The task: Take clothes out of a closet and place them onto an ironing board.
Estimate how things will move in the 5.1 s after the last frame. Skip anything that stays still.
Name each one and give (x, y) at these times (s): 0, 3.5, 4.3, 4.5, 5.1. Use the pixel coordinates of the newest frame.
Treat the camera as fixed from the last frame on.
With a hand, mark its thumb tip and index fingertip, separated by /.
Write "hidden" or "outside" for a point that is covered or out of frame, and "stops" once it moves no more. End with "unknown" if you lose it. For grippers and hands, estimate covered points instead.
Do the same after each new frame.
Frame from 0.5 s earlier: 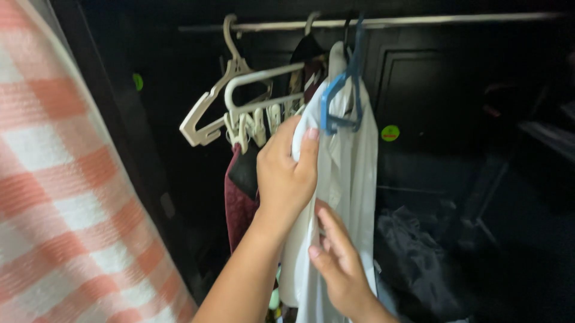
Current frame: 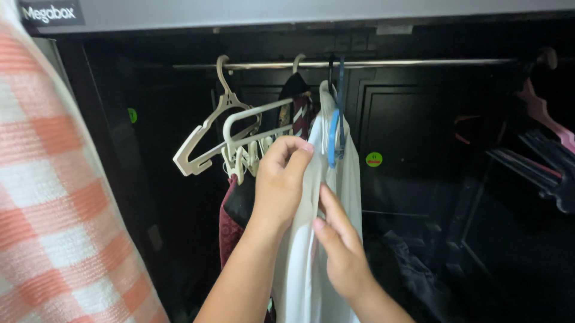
white shirt on black hanger: (322, 211) outside outside outside hidden
left hand: (305, 149)/(309, 148) outside outside outside unknown
right hand: (318, 221)/(320, 188) outside/(306, 322) outside/(277, 314) outside outside

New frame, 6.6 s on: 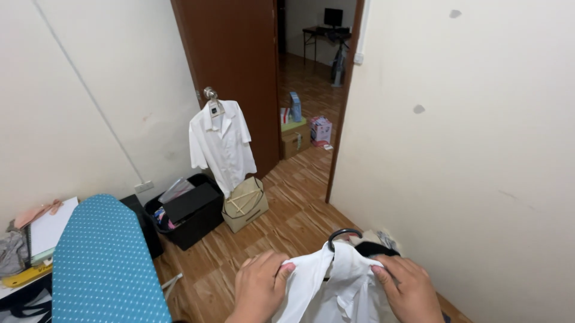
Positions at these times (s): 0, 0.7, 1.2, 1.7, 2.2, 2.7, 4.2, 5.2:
white shirt on black hanger: (334, 292) (286, 198) (258, 165) (233, 135) (231, 127) (237, 153) (234, 127) (223, 129)
left hand: (294, 265)/(287, 262) (257, 185)/(256, 184) (228, 144)/(227, 145) (202, 115)/(200, 115) (205, 107)/(204, 107) (247, 138)/(250, 141) (214, 117)/(214, 115) (203, 119)/(204, 117)
right hand: (372, 268)/(377, 259) (308, 168)/(310, 166) (275, 129)/(277, 127) (247, 108)/(249, 105) (240, 106)/(240, 105) (259, 131)/(258, 132) (238, 105)/(239, 104) (223, 104)/(223, 104)

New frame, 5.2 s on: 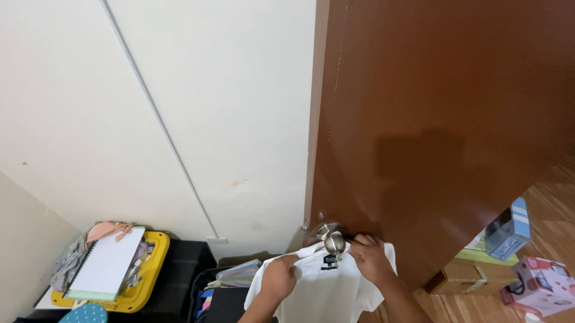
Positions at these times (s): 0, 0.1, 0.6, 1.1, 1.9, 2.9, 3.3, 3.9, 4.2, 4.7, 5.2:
white shirt on black hanger: (325, 289) (323, 289) (319, 292) (319, 293) (335, 282) hidden hidden hidden hidden hidden hidden
left hand: (292, 269)/(298, 261) (291, 272)/(296, 265) (286, 273)/(291, 259) (281, 273)/(292, 248) outside unknown
right hand: (350, 251)/(349, 250) (348, 252)/(345, 248) (344, 259)/(350, 241) (341, 277)/(349, 245) outside/(291, 313) outside unknown

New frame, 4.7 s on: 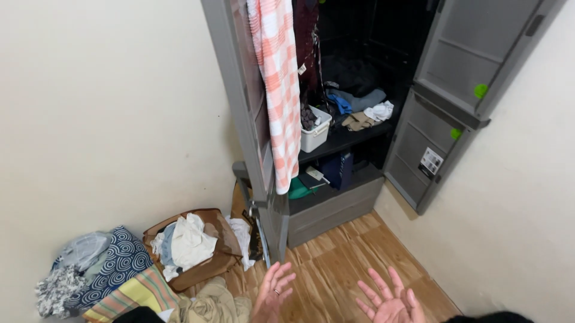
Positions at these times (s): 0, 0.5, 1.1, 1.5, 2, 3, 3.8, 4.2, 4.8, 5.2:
black garment with white print: (349, 74) (349, 74) (349, 74) (349, 74) (349, 74) (349, 74) (349, 74) (359, 91) (367, 84) (368, 85)
left hand: (267, 294)/(277, 263) (327, 199)/(325, 184) (327, 138)/(328, 133) (323, 122)/(322, 119) (328, 118)/(320, 114) (326, 150)/(316, 141) (341, 89)/(338, 92) (343, 87)/(340, 94) (362, 89)/(352, 84) (367, 101)/(357, 97)
right hand: (411, 289)/(389, 266) (430, 205)/(411, 196) (404, 161)/(389, 160) (392, 123)/(381, 125) (382, 109)/(371, 109) (376, 97)/(370, 100) (361, 100)/(357, 106) (366, 125)/(360, 128) (372, 113)/(385, 107) (381, 114)/(382, 100)

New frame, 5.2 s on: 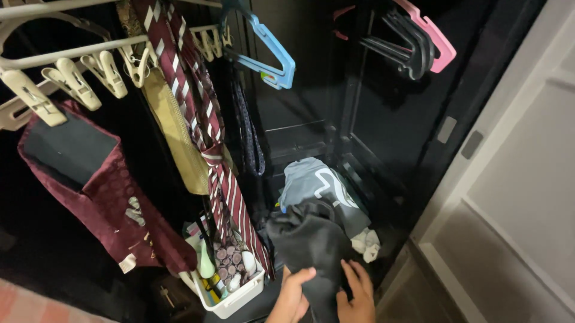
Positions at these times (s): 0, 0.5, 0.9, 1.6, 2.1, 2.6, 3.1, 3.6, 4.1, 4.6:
black garment with white print: (313, 251) (346, 264) (333, 283) (345, 296) outside outside outside hidden hidden hidden
left hand: (312, 274)/(303, 249) (343, 308)/(323, 268) outside/(368, 305) (312, 295)/(313, 282) outside outside outside outside unknown
right hand: (341, 289)/(346, 261) (353, 317)/(377, 268) (390, 302)/(368, 290) (377, 320)/(365, 308) outside outside outside unknown

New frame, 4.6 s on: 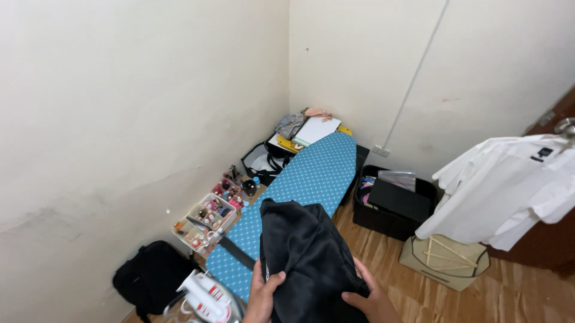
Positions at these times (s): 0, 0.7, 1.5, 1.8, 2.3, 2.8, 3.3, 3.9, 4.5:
black garment with white print: (307, 260) (326, 158) (350, 123) (346, 127) (347, 131) (345, 132) (333, 135) (333, 135) hidden
left hand: (282, 272)/(271, 249) (304, 176)/(291, 172) (332, 142)/(318, 148) (345, 157)/(336, 169) (352, 180)/(352, 185) (345, 182)/(336, 185) (337, 188)/(324, 187) (315, 279)/(287, 285) outside
right hand: (345, 295)/(351, 257) (352, 184)/(353, 167) (354, 135)/(347, 127) (353, 147)/(345, 135) (343, 149)/(333, 140) (345, 154)/(334, 145) (349, 168)/(340, 159) (305, 211)/(292, 222) (245, 306)/outside

